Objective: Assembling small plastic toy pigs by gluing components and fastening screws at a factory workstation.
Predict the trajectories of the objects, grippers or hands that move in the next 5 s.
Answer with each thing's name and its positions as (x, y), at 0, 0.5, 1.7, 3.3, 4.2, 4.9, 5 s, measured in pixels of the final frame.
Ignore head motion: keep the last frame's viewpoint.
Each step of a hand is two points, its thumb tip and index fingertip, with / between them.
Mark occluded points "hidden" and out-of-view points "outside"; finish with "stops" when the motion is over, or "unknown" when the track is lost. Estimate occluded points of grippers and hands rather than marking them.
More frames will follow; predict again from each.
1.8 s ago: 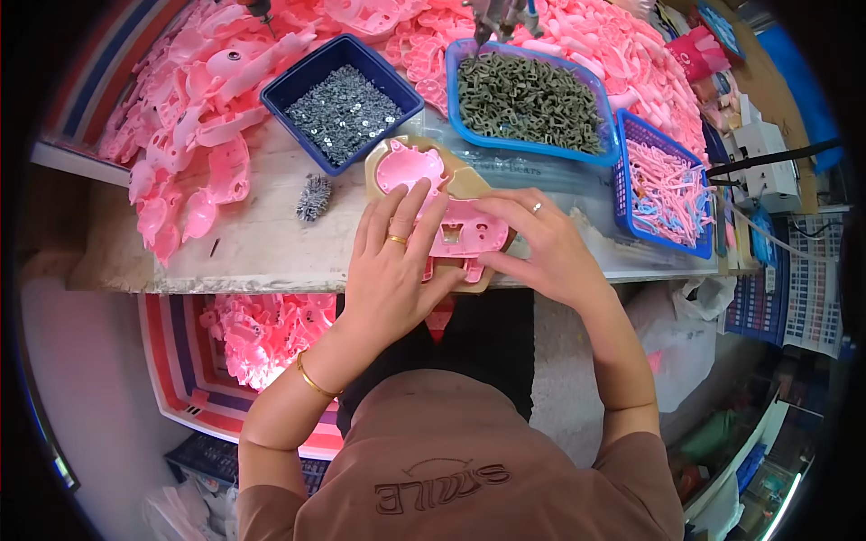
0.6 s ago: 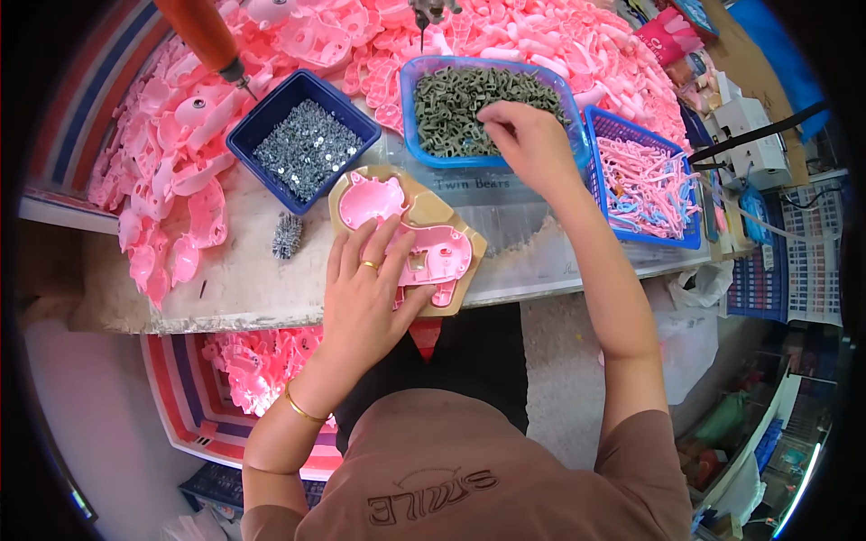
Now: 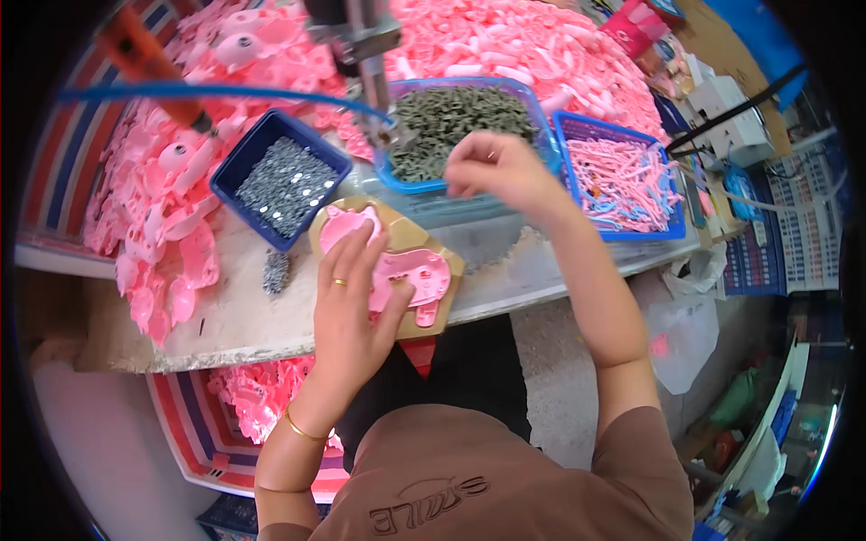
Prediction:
orange electric screwdriver: (149, 68) (149, 68) (149, 68) (149, 68) (155, 102) (266, 77) (269, 76)
small gray plastic connector: hidden (400, 268) (406, 282) (372, 285) stops
thin pink linkage rod: hidden hidden (418, 272) (400, 281) (407, 271) stops
left hand: (400, 284)/(385, 234) (383, 253)/(394, 257) (389, 269)/(392, 275) (381, 320)/(375, 291) (312, 254)/(303, 240) (304, 195)/(293, 190) (305, 194)/(293, 188)
right hand: (448, 173)/(448, 171) (591, 159)/(590, 151) (425, 280)/(432, 267) (421, 285)/(425, 274) (132, 139)/(149, 3) (222, 107)/(240, 85) (225, 114)/(243, 83)

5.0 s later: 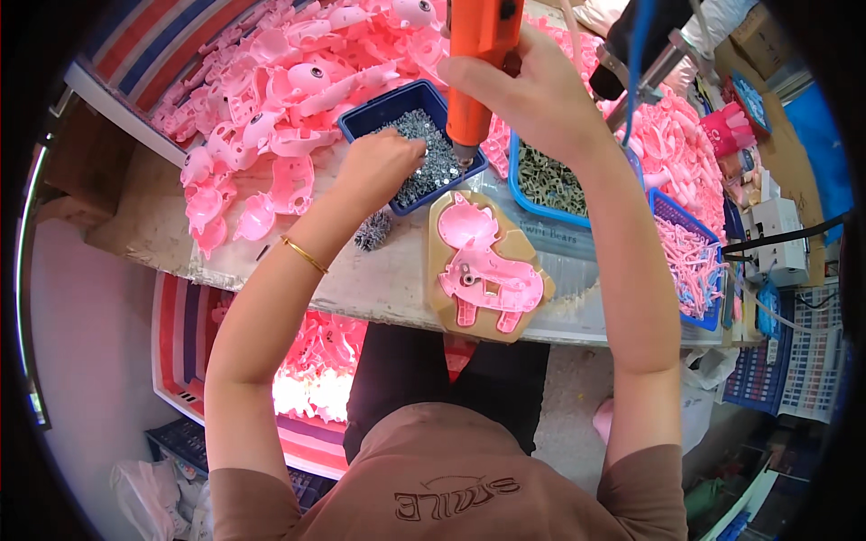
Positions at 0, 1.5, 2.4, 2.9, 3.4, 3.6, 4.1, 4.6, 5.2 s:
pink toy body shell: (482, 264) (482, 264) (482, 264) (482, 264) (482, 264) (482, 264) (482, 264) (423, 321) hidden
orange electric screwdriver: (479, 57) (613, 190) (597, 197) outside stops
black pneumatic screwdriver with blue hose: (643, 54) (643, 54) (643, 54) (643, 54) (603, 142) (604, 164) (588, 162) (617, 64) (617, 64)
left hand: (418, 171)/(409, 161) (492, 308)/(497, 285) (488, 310)/(497, 286) (473, 318)/(482, 286) (470, 315)/(479, 284) (469, 314)/(476, 284) (467, 310)/(482, 280) (372, 365)/(378, 348) (387, 353)/(408, 310)
right hand: (438, 66)/(448, 48) (548, 215)/(539, 194) (530, 228)/(534, 212) (735, 149)/(715, 98) (686, 49)/outside (596, 126)/(585, 65) (548, 173)/(570, 112) (694, 51)/(678, 37) (659, 165)/(652, 153)

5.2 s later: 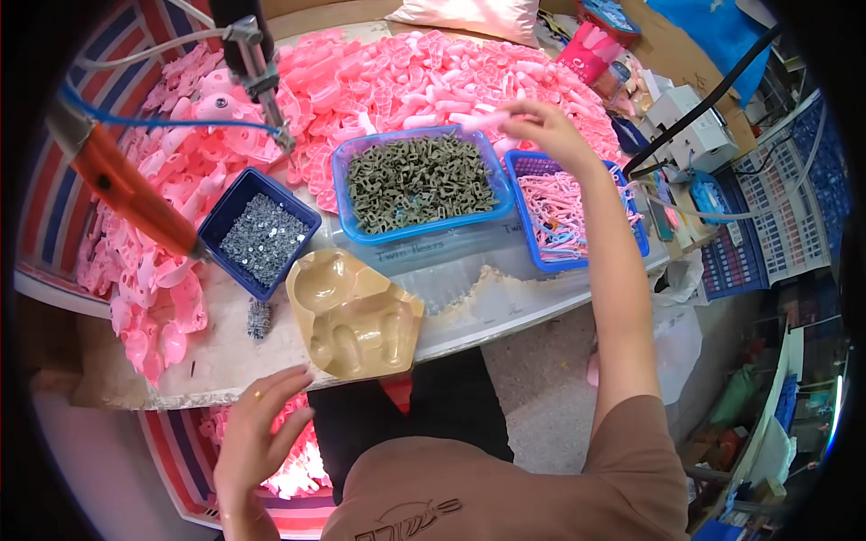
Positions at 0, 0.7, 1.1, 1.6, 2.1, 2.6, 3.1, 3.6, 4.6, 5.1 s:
pink toy leg piece: hidden (378, 342) (380, 366) (416, 379) (437, 404) (326, 503) (283, 534) outside (373, 382) (364, 374)
pink toy leg piece: hidden hidden hidden (526, 194) (567, 277) (343, 351) (264, 534) outside hidden hidden
left hand: (302, 420)/(299, 379) (369, 361)/(371, 340) (356, 361)/(371, 361) (407, 359)/(413, 371) (434, 379)/(439, 387) (335, 382)/(316, 361) (270, 532)/(272, 525) outside (358, 389)/(362, 372) (348, 384)/(353, 368)
right hand: (504, 124)/(496, 116) (494, 134)/(491, 127) (447, 107)/(449, 97) (541, 187)/(535, 190) (587, 267)/(581, 274) (358, 349)/(362, 356) (296, 367)/(303, 371) (327, 367)/(332, 369) (535, 158)/(540, 154) (543, 131)/(543, 126)

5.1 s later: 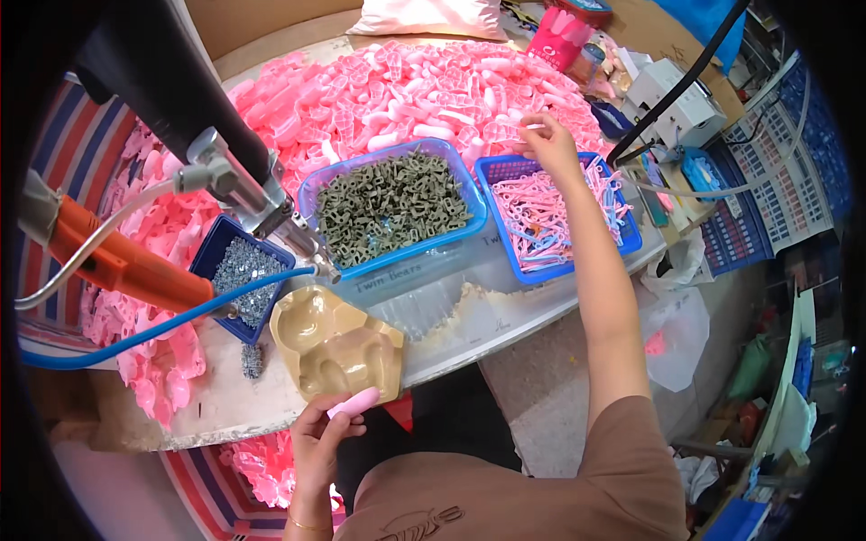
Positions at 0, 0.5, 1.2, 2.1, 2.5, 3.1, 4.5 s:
pink toy body shell: hidden hidden hidden (88, 265) (303, 360) (341, 347) (328, 338)
pink toy leg piece: (355, 403) (311, 379) (332, 390) stops
pink toy leg piece: hidden (391, 341) (388, 361) (390, 349) (386, 361) (380, 380) (380, 380)
left hand: (342, 414)/(346, 397) (330, 413)/(321, 392) (275, 386)/(264, 371) (72, 311)/(75, 307) (253, 330)/(266, 324) (354, 391)/(314, 336) (369, 377)/(343, 325)
right hand: (519, 129)/(519, 123) (414, 346)/(404, 322) (395, 378)/(398, 370) (393, 380)/(394, 374) (360, 378)/(317, 335) (397, 373)/(365, 314) (393, 208)/(393, 204)

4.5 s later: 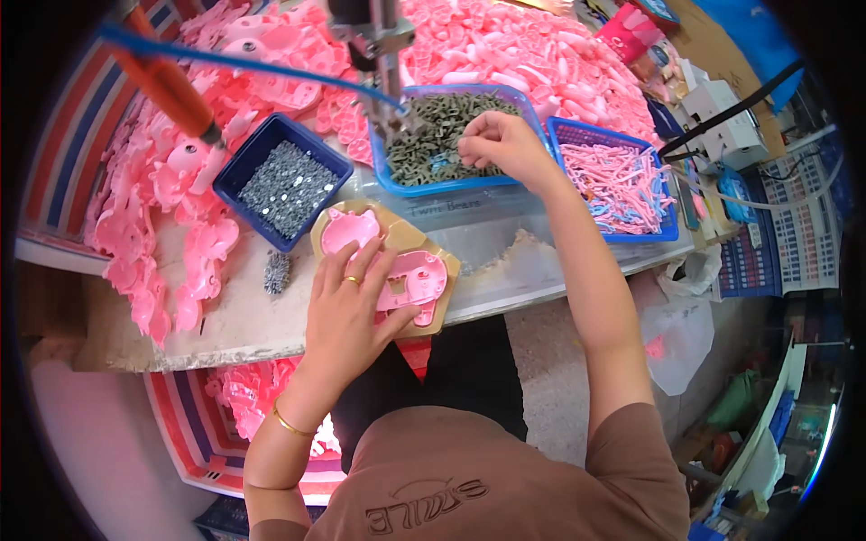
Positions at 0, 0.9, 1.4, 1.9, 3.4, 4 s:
small gray plastic connector: hidden (432, 264) (423, 264) (426, 268) (373, 285) (372, 286)
thin pink linkage rod: hidden hidden (542, 202) (452, 258) hidden (400, 281)
left hand: (408, 309)/(394, 248) (430, 267)/(436, 256) (406, 250)/(416, 254) (410, 251)/(424, 259) (356, 303)/(359, 283) (372, 317)/(375, 287)
right hand: (462, 144)/(460, 141) (594, 190)/(587, 181) (567, 186)/(571, 183) (476, 254)/(484, 250) (390, 282)/(396, 272) (421, 287)/(424, 274)

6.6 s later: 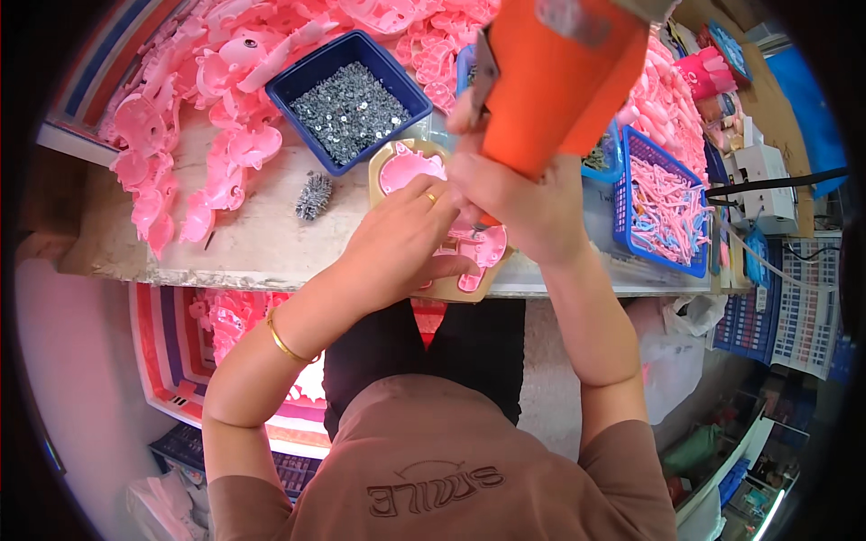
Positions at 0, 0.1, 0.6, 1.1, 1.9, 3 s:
orange electric screwdriver: (552, 88) (571, 107) (565, 122) (543, 96) hidden hidden
black pneumatic screwdriver with blue hose: hidden hidden hidden hidden (584, 46) (558, 94)
left hand: (460, 258)/(462, 223) (461, 261)/(466, 224) (458, 263)/(462, 239) (459, 262)/(467, 237) (416, 275)/(429, 248) (435, 278)/(427, 249)
right hand: (457, 156)/(453, 118) (479, 163)/(480, 126) (486, 174)/(490, 143) (475, 162)/(480, 105) unknown

